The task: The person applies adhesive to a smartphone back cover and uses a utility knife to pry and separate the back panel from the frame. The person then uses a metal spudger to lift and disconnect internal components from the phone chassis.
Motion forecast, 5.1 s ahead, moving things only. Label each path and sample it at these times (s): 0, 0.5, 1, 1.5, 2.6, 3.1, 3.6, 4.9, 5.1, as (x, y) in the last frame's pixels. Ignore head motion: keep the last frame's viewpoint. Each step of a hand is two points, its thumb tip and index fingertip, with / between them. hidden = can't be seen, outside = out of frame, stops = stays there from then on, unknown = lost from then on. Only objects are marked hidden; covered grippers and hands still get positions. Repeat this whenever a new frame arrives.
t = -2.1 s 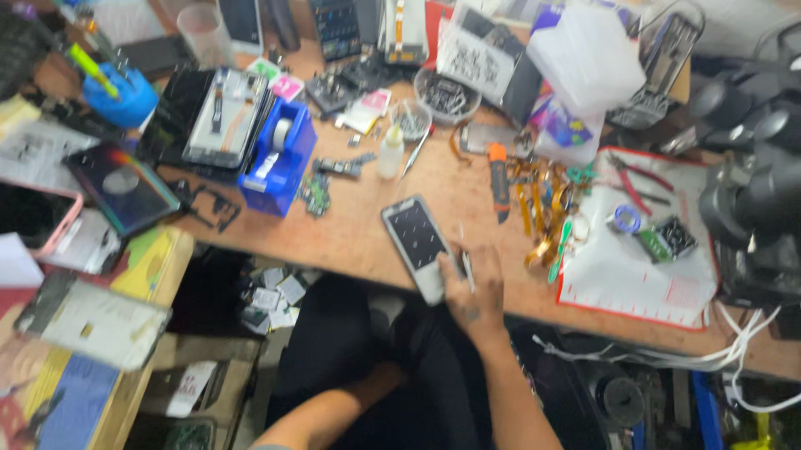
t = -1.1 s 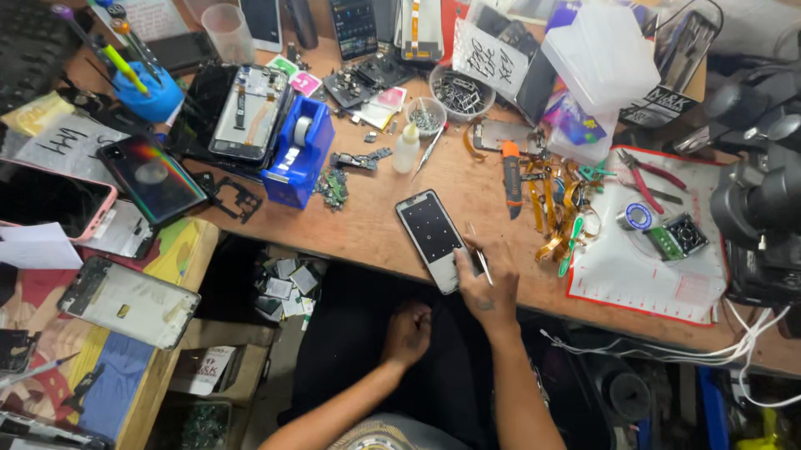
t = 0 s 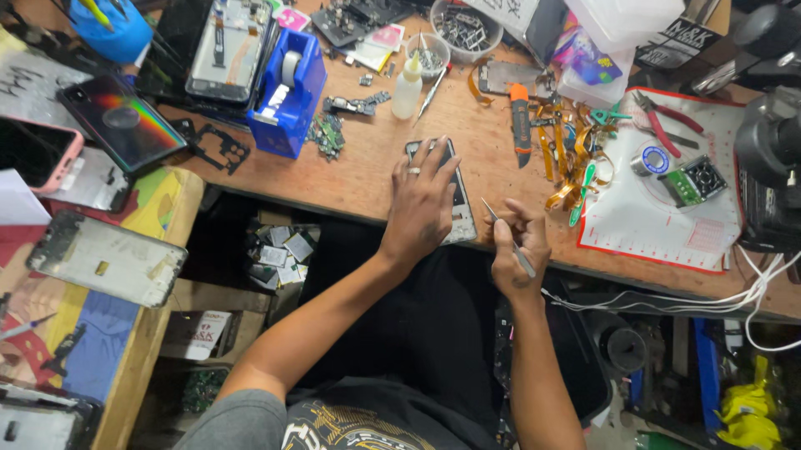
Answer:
black and silver phone chassis: (441, 191) (442, 186) (440, 186) (440, 184) (443, 186) (431, 187) (414, 170) (428, 163) (429, 167)
slim metal tweezers: (509, 240) (494, 266) (487, 243) (489, 241) (493, 252) (482, 229) (467, 195) (480, 193) (481, 198)
left hand: (449, 189)/(453, 155) (450, 188)/(446, 153) (450, 188)/(446, 150) (450, 189)/(445, 150) (451, 186)/(448, 148) (437, 203)/(427, 157) (432, 202)/(426, 181) (456, 206)/(456, 196) (459, 210)/(455, 199)
right hand: (503, 222)/(503, 213) (485, 240)/(487, 236) (480, 219)/(483, 216) (481, 221)/(483, 216) (485, 231)/(488, 224) (467, 207)/(471, 206) (457, 190)/(463, 186) (466, 187)/(471, 177) (465, 189)/(470, 180)

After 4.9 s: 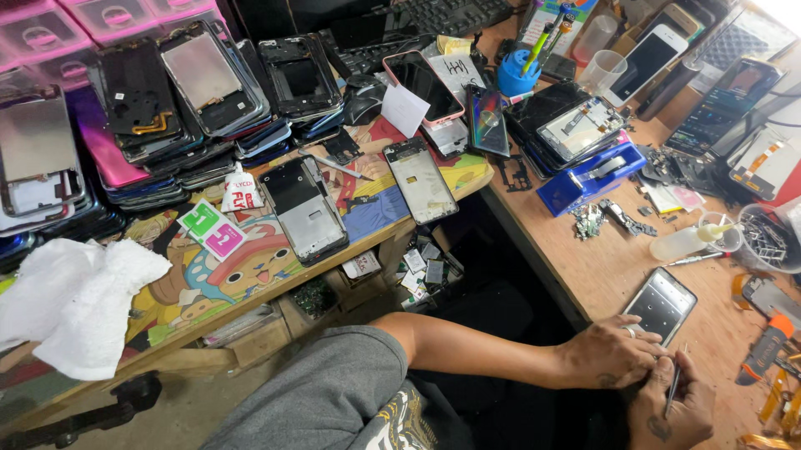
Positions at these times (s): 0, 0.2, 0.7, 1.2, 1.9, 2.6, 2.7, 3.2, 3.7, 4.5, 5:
black and silver phone chassis: (651, 320) (651, 323) (654, 324) (650, 319) (663, 327) (677, 335) (678, 345) (672, 354) (670, 333) stops
slim metal tweezers: (673, 384) (675, 387) (670, 391) (669, 379) (677, 398) (697, 411) (697, 415) (701, 396) (740, 428) (663, 422) (668, 412)
left hand: (647, 372)/(651, 365) (649, 377)/(652, 366) (634, 367)/(645, 363) (638, 366)/(636, 356) (656, 377)/(661, 369) (658, 375)/(671, 314) (658, 376)/(677, 317) (660, 345)/(672, 311) (680, 325)/(681, 284) (673, 328)/(673, 293) (673, 327)/(672, 292)
right hand: (665, 367)/(675, 364) (666, 367)/(676, 365) (665, 370)/(671, 367) (657, 365)/(667, 362) (674, 374)/(686, 366) (692, 389)/(704, 377) (696, 391)/(714, 379) (686, 388)/(712, 361) (747, 416)/(762, 394) (660, 399)/(671, 409) (668, 391)/(673, 402)

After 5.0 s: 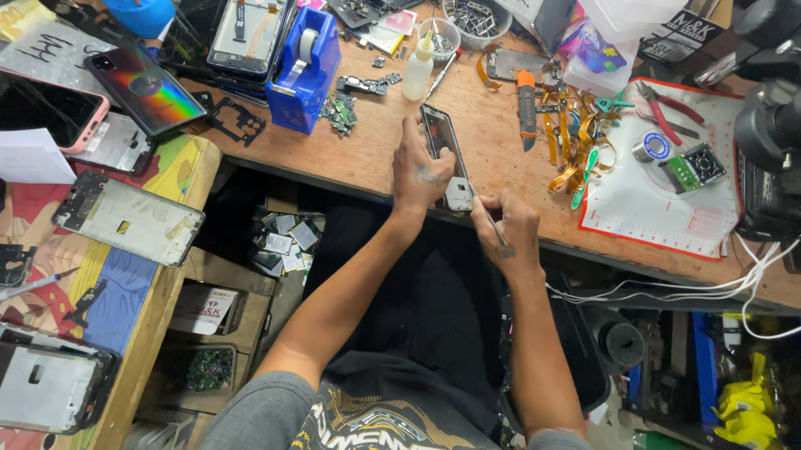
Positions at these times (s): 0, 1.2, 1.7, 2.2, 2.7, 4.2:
slim metal tweezers: (487, 217) (487, 231) (487, 228) (487, 237) (485, 242) (499, 231)
left hand: (446, 149)/(426, 119) (452, 154)/(435, 120) (452, 156)/(441, 124) (451, 155)/(438, 123) (454, 158)/(443, 109) (459, 166)/(454, 123)
right hand: (476, 203)/(485, 206) (479, 211)/(485, 220) (482, 210)/(488, 218) (481, 215)/(488, 224) (478, 225)/(487, 227) (491, 214)/(496, 218)

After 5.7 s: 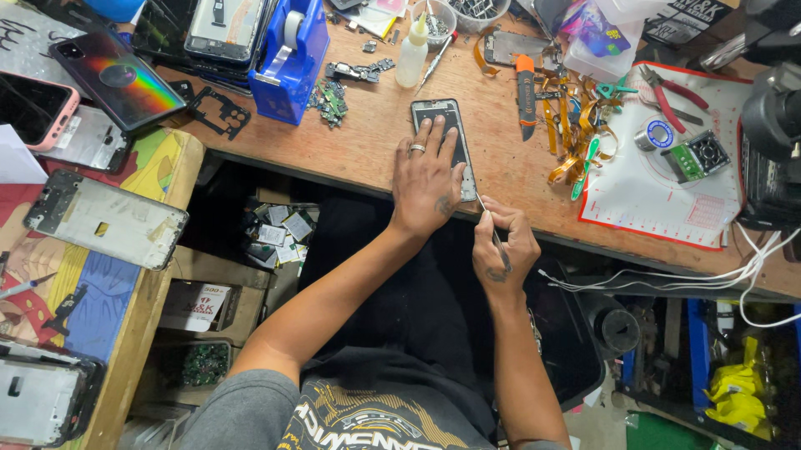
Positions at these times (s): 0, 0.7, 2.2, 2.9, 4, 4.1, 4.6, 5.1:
black and silver phone chassis: (443, 151) (443, 152) (447, 152) (459, 187) stops
slim metal tweezers: (493, 230) (495, 231) (487, 127) (497, 182) (492, 187) stops
left hand: (461, 167)/(451, 130) (461, 167)/(451, 130) (461, 170)/(453, 129) (476, 183)/(460, 134) stops
right hand: (488, 212)/(493, 221) (488, 212)/(492, 220) (475, 113)/(482, 122) (489, 162)/(495, 169) (486, 169)/(489, 176) stops

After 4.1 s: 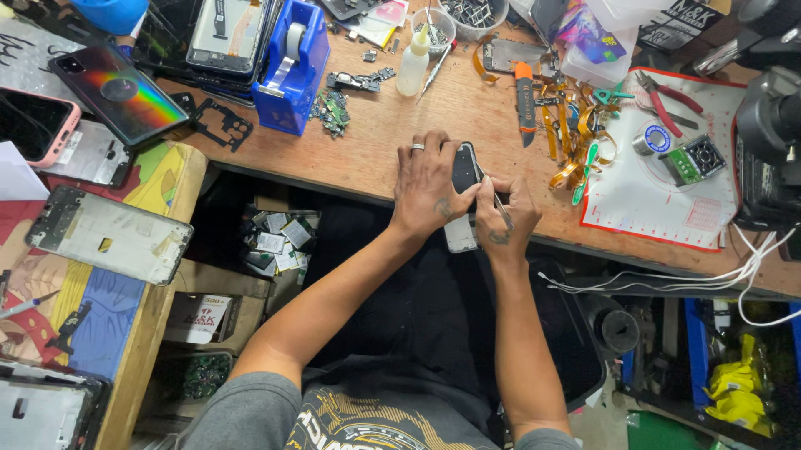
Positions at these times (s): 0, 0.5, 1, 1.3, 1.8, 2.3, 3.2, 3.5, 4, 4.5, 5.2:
slim metal tweezers: (494, 196) (494, 195) (494, 194) (494, 196) (489, 173) (489, 182) (503, 173) (508, 163) (525, 169) stops
left hand: (480, 188)/(457, 145) (478, 187)/(458, 144) (480, 187)/(457, 143) (481, 186)/(457, 143) (473, 186)/(456, 143) (475, 182)/(454, 140) (479, 192)/(459, 146) (480, 193)/(458, 146) (478, 193)/(459, 139) (481, 159)/(477, 148) (489, 150)/(476, 144)
right hand: (488, 177)/(490, 183) (487, 176)/(490, 183) (488, 176)/(490, 183) (487, 177)/(489, 183) (480, 158)/(486, 164) (481, 166)/(488, 172) (484, 160)/(489, 164) (487, 154)/(492, 158) (509, 153)/(509, 153) (514, 151)/(515, 152) (517, 151)/(517, 153)

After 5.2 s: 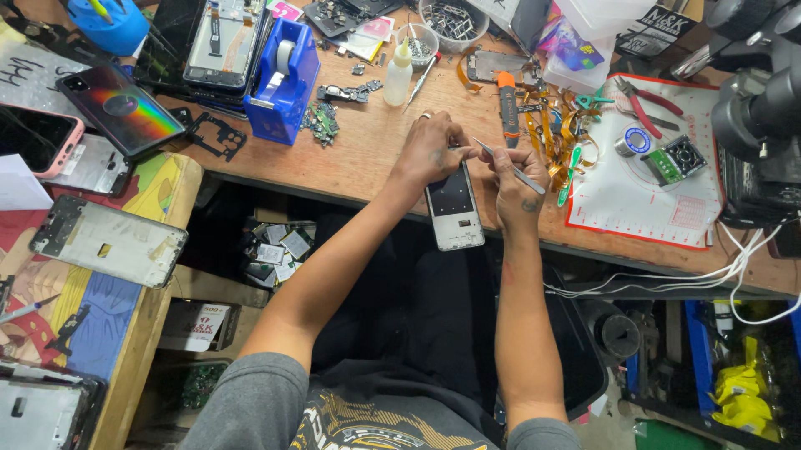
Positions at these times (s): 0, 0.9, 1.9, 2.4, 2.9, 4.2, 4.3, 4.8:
left hand: (473, 151)/(461, 146) (467, 132)/(454, 139) (471, 142)/(463, 143) (473, 137)/(459, 138) (470, 141)/(463, 140) (463, 119)/(455, 131) (473, 125)/(468, 132) (476, 143)/(477, 143)
right hand: (499, 151)/(500, 154) (502, 148)/(504, 153) (500, 149)/(502, 154) (500, 149)/(502, 154) (501, 149)/(503, 154) (500, 150)/(503, 154) (502, 150)/(504, 154) (519, 155)/(518, 155)

